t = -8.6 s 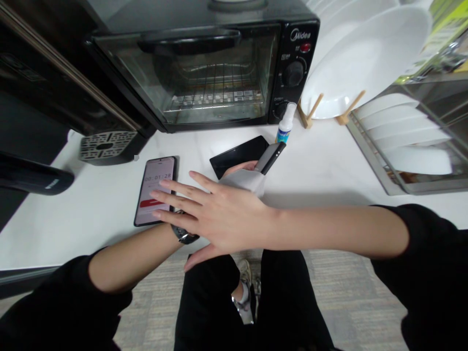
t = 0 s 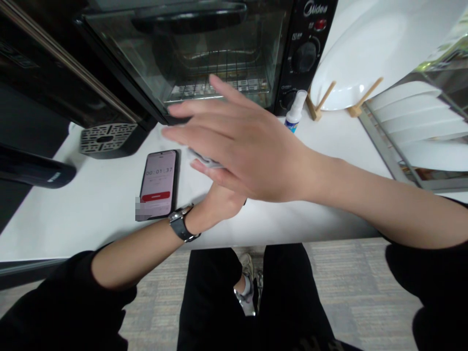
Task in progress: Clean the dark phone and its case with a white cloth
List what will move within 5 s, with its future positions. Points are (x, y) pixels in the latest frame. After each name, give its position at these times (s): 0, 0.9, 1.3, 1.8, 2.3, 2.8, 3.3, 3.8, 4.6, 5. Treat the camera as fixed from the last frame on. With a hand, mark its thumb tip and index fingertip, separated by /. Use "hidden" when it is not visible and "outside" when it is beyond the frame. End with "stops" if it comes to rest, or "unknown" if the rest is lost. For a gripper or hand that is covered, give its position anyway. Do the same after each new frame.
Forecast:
dark gray phone case with black rim: hidden hidden (234, 180) (243, 184) (274, 201) (280, 183) (286, 186) (296, 181) (293, 184) (294, 185)
white cloth: (205, 157) (211, 144) (218, 145) (214, 145) (318, 185) (314, 187) (315, 176) (281, 190) (301, 183) (295, 191)
right hand: (188, 159)/(167, 155) (188, 163)/(191, 134) (191, 156)/(206, 141) (194, 116)/(225, 158) (327, 177)/(306, 172) (317, 194)/(311, 175) (310, 190)/(308, 172) (266, 221)/(252, 198) (261, 211)/(268, 179) (286, 222)/(285, 191)

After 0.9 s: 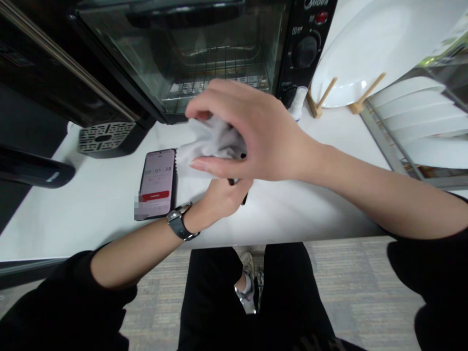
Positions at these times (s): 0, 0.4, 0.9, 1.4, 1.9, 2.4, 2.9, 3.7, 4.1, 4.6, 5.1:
dark gray phone case with black rim: hidden (233, 179) (242, 183) (274, 200) (280, 182) (286, 185) (297, 180) (293, 183) (294, 184) (294, 183) (291, 186)
white cloth: (209, 142) (216, 143) (212, 143) (318, 184) (314, 186) (315, 175) (281, 189) (301, 181) (295, 190) (290, 189) (313, 183)
right hand: (185, 163)/(189, 133) (188, 155)/(204, 140) (190, 114)/(224, 157) (328, 175)/(306, 171) (317, 193)/(311, 173) (311, 189)/(309, 170) (266, 220)/(252, 198) (260, 210)/(268, 178) (286, 222)/(285, 190) (242, 221)/(260, 181) (291, 212)/(306, 173)

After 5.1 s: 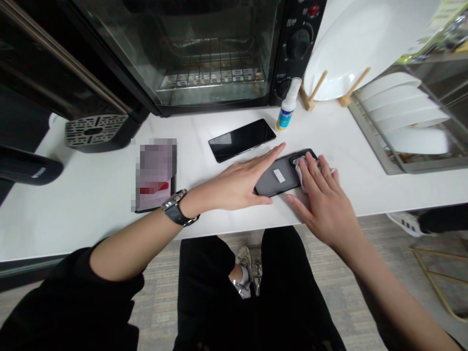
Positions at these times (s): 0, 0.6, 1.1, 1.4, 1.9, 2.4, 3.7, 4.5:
dark gray phone case with black rim: (287, 173) (290, 173) (296, 169) (292, 171) (283, 175) (291, 172) (294, 167) (289, 169)
white cloth: (307, 170) (285, 191) (292, 166) (277, 182) (297, 156) (277, 178) (290, 156) (291, 181)
left hand: (270, 203)/(289, 143) (268, 203)/(285, 143) (269, 198)/(285, 143) (264, 199)/(280, 139) (269, 202)/(286, 142) (264, 196)/(277, 132) (270, 198)/(279, 136) (273, 206)/(280, 136)
right hand: (288, 198)/(301, 161) (279, 215)/(274, 183) (251, 181)/(273, 151) (250, 219)/(254, 181) (272, 169)/(308, 142) (258, 190)/(277, 161) (260, 186)/(267, 159) (283, 208)/(295, 174)

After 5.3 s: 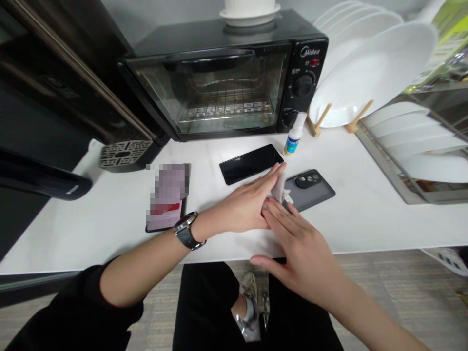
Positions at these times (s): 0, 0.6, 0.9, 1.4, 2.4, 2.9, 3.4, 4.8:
dark gray phone case with black rim: (301, 192) (295, 195) (300, 192) (294, 195) (301, 192) (286, 189) (287, 222) (287, 222)
black phone with barcode sticker: (251, 164) (251, 164) (251, 164) (251, 164) (251, 164) (251, 164) (253, 163) (269, 199)
white cloth: (280, 193) (309, 178) (280, 198) (326, 182) (287, 201) (349, 184) (327, 207) (312, 181)
left hand: (276, 223)/(287, 162) (280, 227)/(290, 163) (274, 220)/(287, 162) (281, 228)/(289, 164) (271, 217)/(286, 163) (266, 205)/(277, 188) (253, 181)/(242, 154) (250, 226)/(237, 189)
right hand: (251, 258)/(262, 207) (283, 211)/(310, 174) (246, 254)/(257, 207) (285, 210)/(307, 175) (266, 226)/(257, 202) (357, 193)/(350, 172) (329, 216)/(319, 195) (325, 186)/(309, 170)

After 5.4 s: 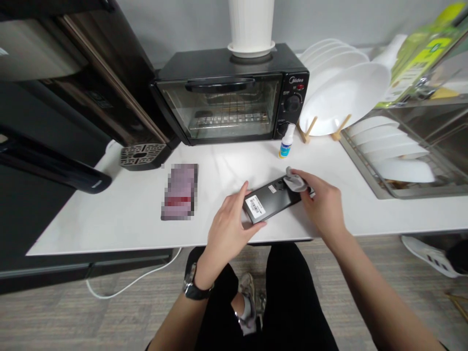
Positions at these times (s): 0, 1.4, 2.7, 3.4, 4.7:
white cloth: (295, 181) (265, 211) (265, 190) (287, 183) (256, 214)
right hand: (302, 189)/(289, 174) (264, 238)/(264, 205) (253, 212)/(264, 183) (275, 202)/(286, 175) (251, 247)/(256, 208)

